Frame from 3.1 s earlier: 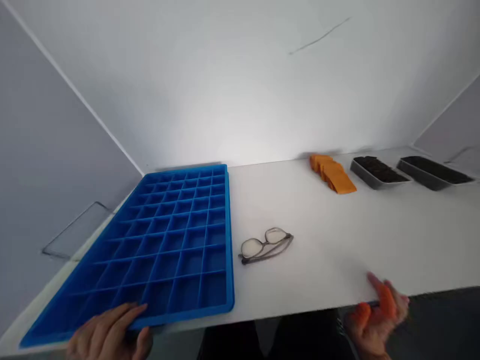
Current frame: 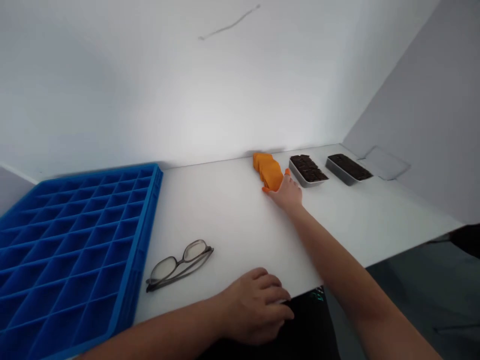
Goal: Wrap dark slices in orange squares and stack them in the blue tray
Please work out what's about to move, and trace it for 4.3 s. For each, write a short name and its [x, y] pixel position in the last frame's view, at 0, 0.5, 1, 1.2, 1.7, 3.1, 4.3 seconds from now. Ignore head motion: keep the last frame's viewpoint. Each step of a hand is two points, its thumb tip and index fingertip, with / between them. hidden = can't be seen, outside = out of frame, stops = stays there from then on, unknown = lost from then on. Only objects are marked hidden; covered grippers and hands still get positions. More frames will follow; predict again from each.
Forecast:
orange square pouch: [273, 177] [286, 180] [264, 193] [247, 213] [240, 220] [238, 244] [236, 247]
left hand: [283, 323]/[292, 316] [278, 301]/[285, 293] [245, 243]/[236, 223] [246, 242]/[234, 215] [233, 231]/[237, 236] [250, 258]/[231, 249] [255, 260]/[236, 240]
right hand: [268, 183]/[281, 175] [275, 186]/[298, 170] [248, 211]/[265, 175] [236, 232]/[241, 201] [251, 230]/[244, 205] [237, 257]/[234, 216] [241, 267]/[252, 245]

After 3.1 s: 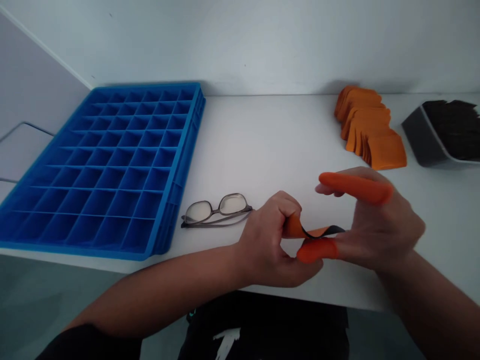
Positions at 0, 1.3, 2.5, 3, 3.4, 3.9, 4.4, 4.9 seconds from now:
orange square pouch: [304, 227] [294, 225] [294, 214] [298, 227] [294, 224] [295, 223] [294, 211] [297, 218]
left hand: [314, 249]/[291, 231] [318, 252]/[295, 216] [306, 225]/[310, 202] [324, 269]/[322, 208] [322, 257]/[315, 211] [320, 248]/[316, 211] [319, 252]/[313, 191] [323, 259]/[315, 201]
right hand: [295, 242]/[316, 183] [309, 268]/[321, 232] [329, 279]/[300, 229] [342, 270]/[311, 241] [385, 278]/[323, 245] unknown

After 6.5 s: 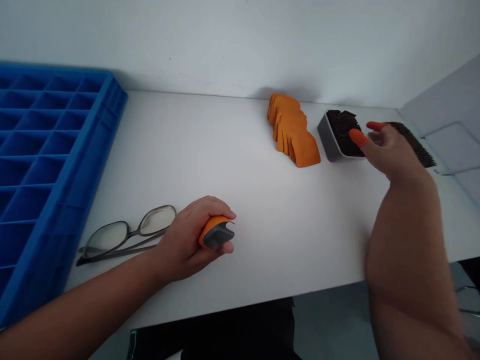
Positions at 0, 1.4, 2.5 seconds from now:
orange square pouch: [216, 232] [224, 262] [227, 258]
left hand: [235, 246]/[233, 217] [248, 290]/[245, 246] [250, 293]/[242, 243]

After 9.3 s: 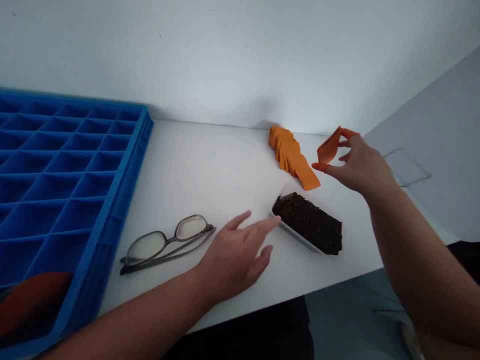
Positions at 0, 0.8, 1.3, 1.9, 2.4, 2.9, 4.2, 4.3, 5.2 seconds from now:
orange square pouch: [329, 148] [333, 161] hidden [291, 210] [278, 206] [272, 220] [255, 218] [251, 218] [255, 228]
left hand: [270, 248]/[280, 222] [274, 262]/[284, 240] [275, 255]/[279, 219] [267, 228]/[267, 238] [254, 219]/[251, 222] [258, 242]/[255, 226] [265, 227]/[250, 203] [263, 225]/[248, 200] [266, 248]/[262, 203]
right hand: [314, 166]/[341, 133] [313, 171]/[341, 154] [322, 176]/[348, 134] [322, 270]/[285, 184] [275, 214]/[268, 211] [248, 229]/[260, 228] [237, 249]/[253, 210] [239, 252]/[254, 206] [273, 251]/[277, 221]

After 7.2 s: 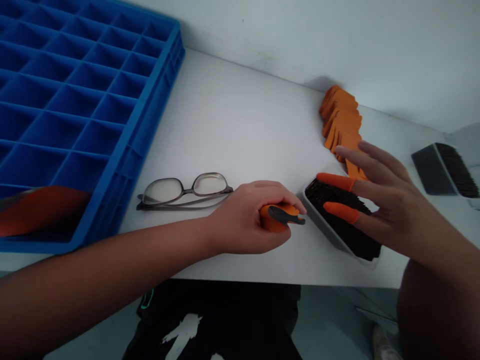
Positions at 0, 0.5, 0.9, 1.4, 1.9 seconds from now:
orange square pouch: [281, 216] [287, 223] [291, 230] [287, 214] [284, 209]
left hand: [278, 223]/[302, 215] [283, 235]/[317, 216] [285, 240]/[323, 220] [288, 236]/[315, 189] [287, 231]/[313, 190]
right hand: [335, 203]/[319, 182] [342, 203]/[324, 191] [340, 200]/[330, 196] [343, 203]/[331, 196] [352, 207]/[344, 189]

